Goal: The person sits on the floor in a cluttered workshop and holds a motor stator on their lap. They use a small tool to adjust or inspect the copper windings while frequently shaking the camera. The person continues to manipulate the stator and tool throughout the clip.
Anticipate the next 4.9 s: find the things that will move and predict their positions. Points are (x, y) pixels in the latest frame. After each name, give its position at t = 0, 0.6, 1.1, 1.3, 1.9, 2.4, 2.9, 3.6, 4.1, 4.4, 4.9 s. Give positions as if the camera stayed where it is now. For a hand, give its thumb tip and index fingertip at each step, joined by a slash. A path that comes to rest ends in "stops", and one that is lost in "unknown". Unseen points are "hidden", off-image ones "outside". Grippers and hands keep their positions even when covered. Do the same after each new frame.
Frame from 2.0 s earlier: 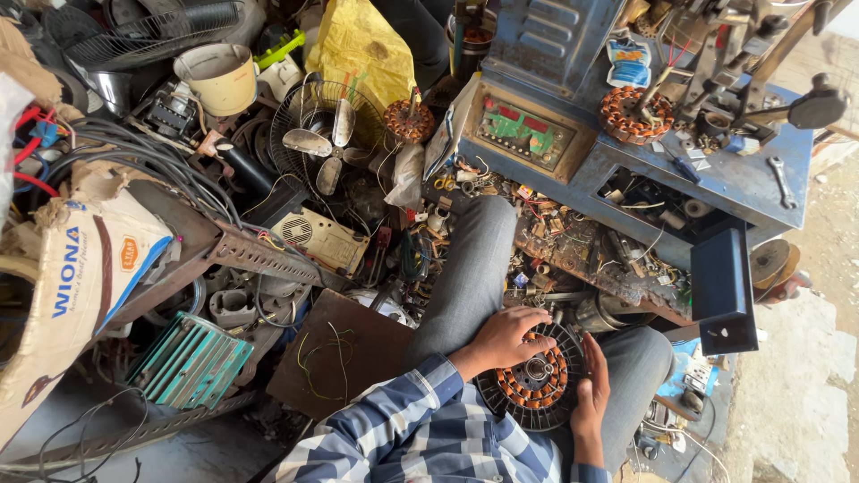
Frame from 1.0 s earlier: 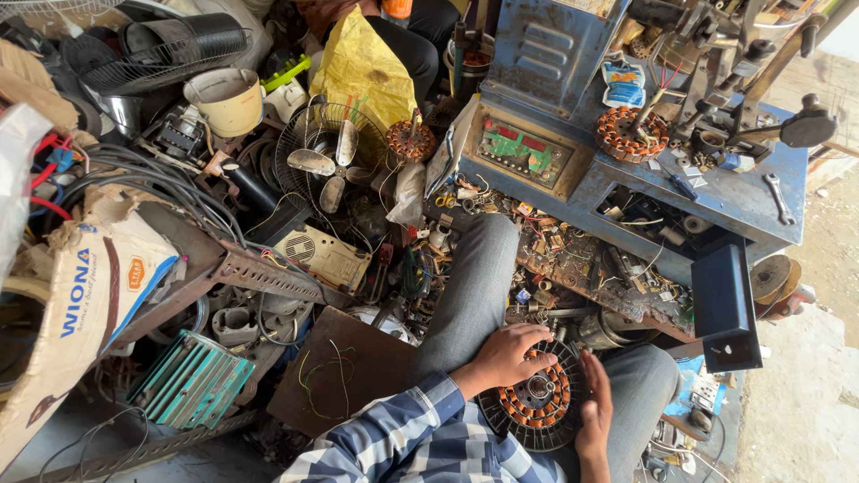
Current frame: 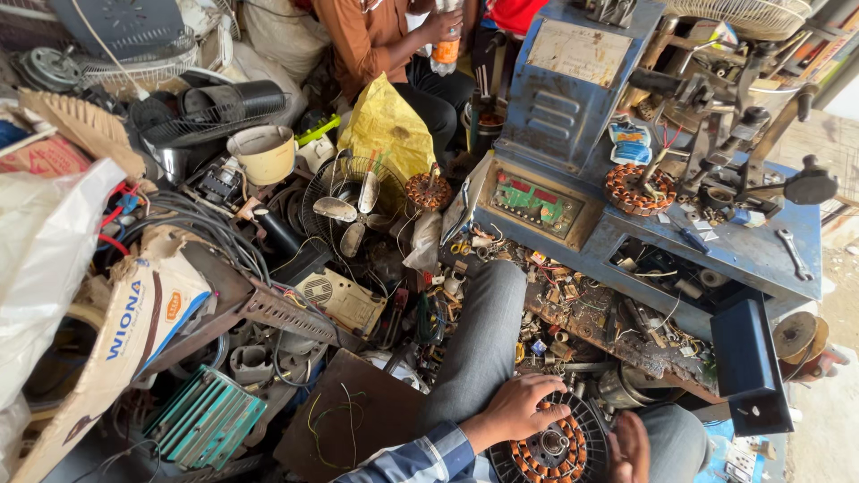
right hand: (631, 449)/(635, 405) (618, 459)/(635, 417) (615, 470)/(608, 415) (633, 466)/(653, 428) (627, 465)/(640, 419) (613, 464)/(624, 418) (615, 467)/(622, 419) (602, 472)/(607, 420) (604, 468)/(613, 417) (604, 465)/(608, 414) (605, 464)/(616, 418)

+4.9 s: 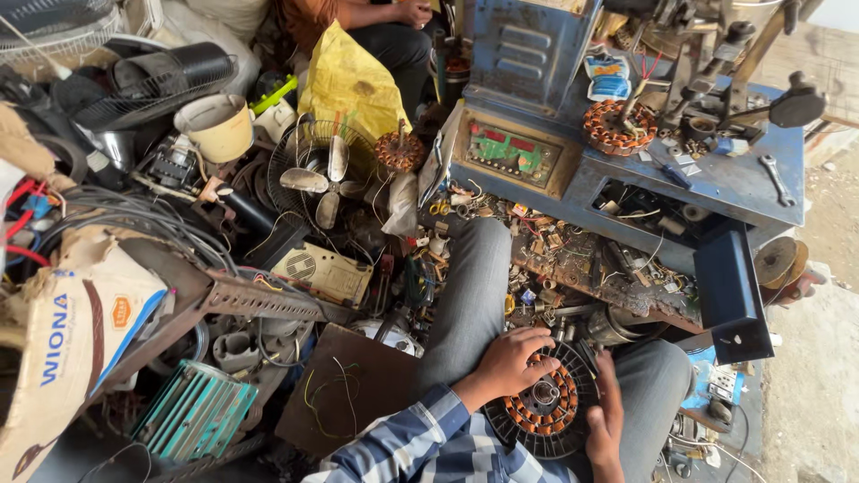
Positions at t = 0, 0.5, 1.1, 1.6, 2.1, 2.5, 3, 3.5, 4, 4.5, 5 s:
copper-wound stator in round black ribbed housing: (542, 397) (542, 395) (544, 397) (541, 406) (556, 411) (541, 401) (554, 401) (555, 398) (556, 404) stops
left hand: (559, 365)/(552, 345) (558, 364)/(550, 346) (561, 365)/(551, 350) (549, 357)/(548, 346) (550, 457)/(542, 430) (548, 412)/(560, 406) (519, 392)/(523, 373) (552, 431)/(551, 385) (586, 439)/(568, 361) (575, 435)/(551, 350) (573, 429)/(555, 357)
right hand: (597, 408)/(604, 361) (597, 400)/(595, 354) (602, 401)/(589, 362) (599, 393)/(602, 373) (564, 465)/(574, 451) (562, 449)/(568, 447) (558, 447)/(561, 445) (623, 409)/(628, 386) (628, 396)/(616, 385) (636, 399)/(623, 389) (610, 401)/(609, 393)

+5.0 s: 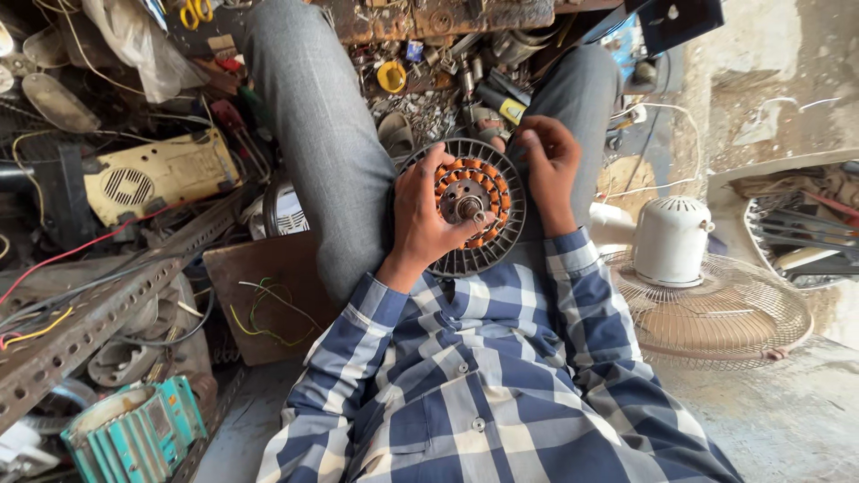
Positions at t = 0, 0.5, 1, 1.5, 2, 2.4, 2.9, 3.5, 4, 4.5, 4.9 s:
copper-wound stator in round black ribbed housing: (463, 205) (464, 211) (457, 207) (472, 203) (466, 205) (468, 203) (468, 207) (465, 201) (466, 203) (481, 207) (474, 204)
left hand: (491, 215)/(439, 144) (489, 225)/(448, 157) (469, 227)/(475, 191) (471, 225)/(478, 185) (468, 230)/(473, 176) (470, 231)/(476, 173) (471, 231)/(476, 174) (467, 227)/(473, 171) (471, 226)/(475, 171) (482, 225)/(489, 183) (479, 225)/(485, 172)
right hand: (527, 133)/(524, 124) (474, 22)/(488, 8) (473, 19)/outside (550, 24)/(554, 13) outside (583, 4)/outside outside outside (571, 17)/(570, 14) (561, 13)/(562, 15) (551, 7)/(556, 4)

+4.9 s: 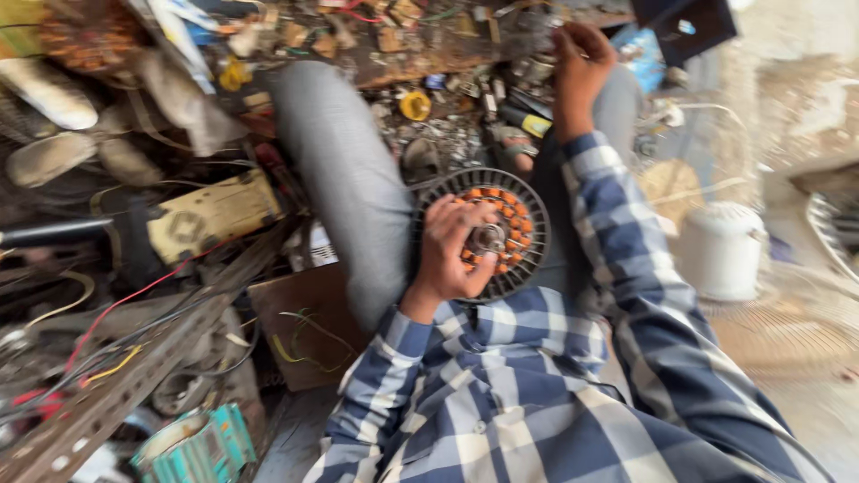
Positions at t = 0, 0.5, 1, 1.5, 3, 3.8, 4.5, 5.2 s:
short thin yellow wire: hidden hidden hidden (515, 54) (489, 83) (518, 51) (479, 59) (467, 74)
right hand: (560, 29)/(565, 26) (554, 33)/(559, 30) (546, 34)/(553, 41) (523, 88)/(531, 84) (515, 114)/(511, 113) (511, 89)/(517, 82) (484, 93)/(483, 87) (476, 104)/(477, 99)

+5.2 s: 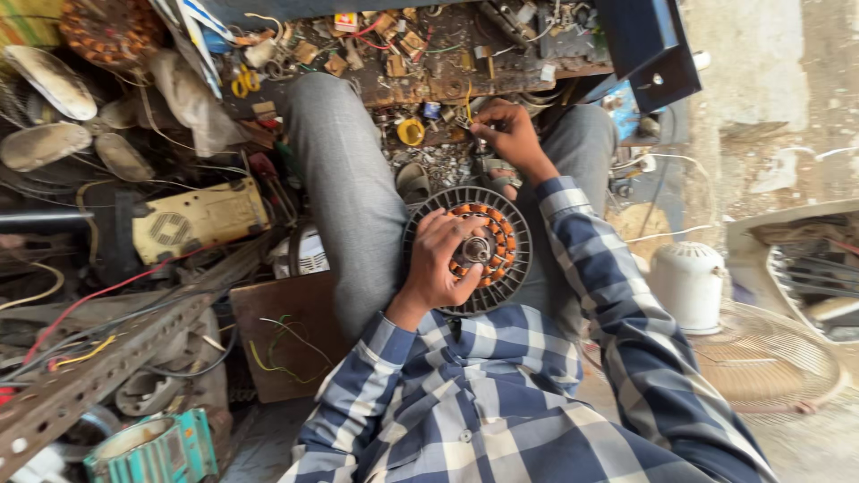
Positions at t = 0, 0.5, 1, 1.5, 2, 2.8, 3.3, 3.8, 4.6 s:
short thin yellow wire: (468, 102) (489, 101) (485, 104) (492, 92) (521, 82) (493, 68) (496, 83) (500, 79) (494, 75)
left hand: (478, 265)/(483, 218) (479, 266)/(485, 219) (482, 266)/(487, 218) (484, 266)/(489, 218) (486, 266)/(491, 216) (491, 265)/(493, 225) (503, 279)/(485, 220) stops
right hand: (475, 130)/(477, 125) (489, 117)/(488, 121) (483, 123)/(482, 124) (494, 107)/(490, 113) (524, 90)/(516, 95) (483, 95)/(478, 95) (496, 110)/(491, 110) (500, 102)/(494, 103) (503, 98)/(495, 102)

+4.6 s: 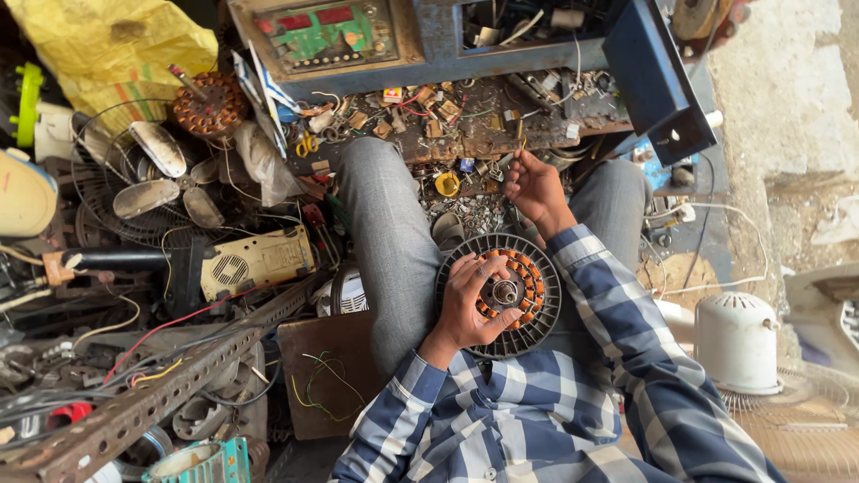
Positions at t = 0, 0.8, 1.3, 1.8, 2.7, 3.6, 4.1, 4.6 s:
short thin yellow wire: (521, 133) (505, 134) (508, 138) (504, 163) (535, 142) (543, 147) (546, 150) hidden
left hand: (521, 312)/(506, 259) (518, 307)/(507, 258) (523, 311)/(504, 259) (522, 313)/(504, 259) (513, 307)/(498, 263) (518, 310)/(510, 265) (520, 312)/(514, 261) (517, 311)/(501, 285)
right hand: (528, 152)/(522, 156) (502, 158)/(502, 160) (506, 165)/(506, 163) (508, 180)/(506, 175) (522, 165)/(522, 159) (559, 151)/(554, 150) (558, 149)/(548, 156) (568, 149)/(564, 142)

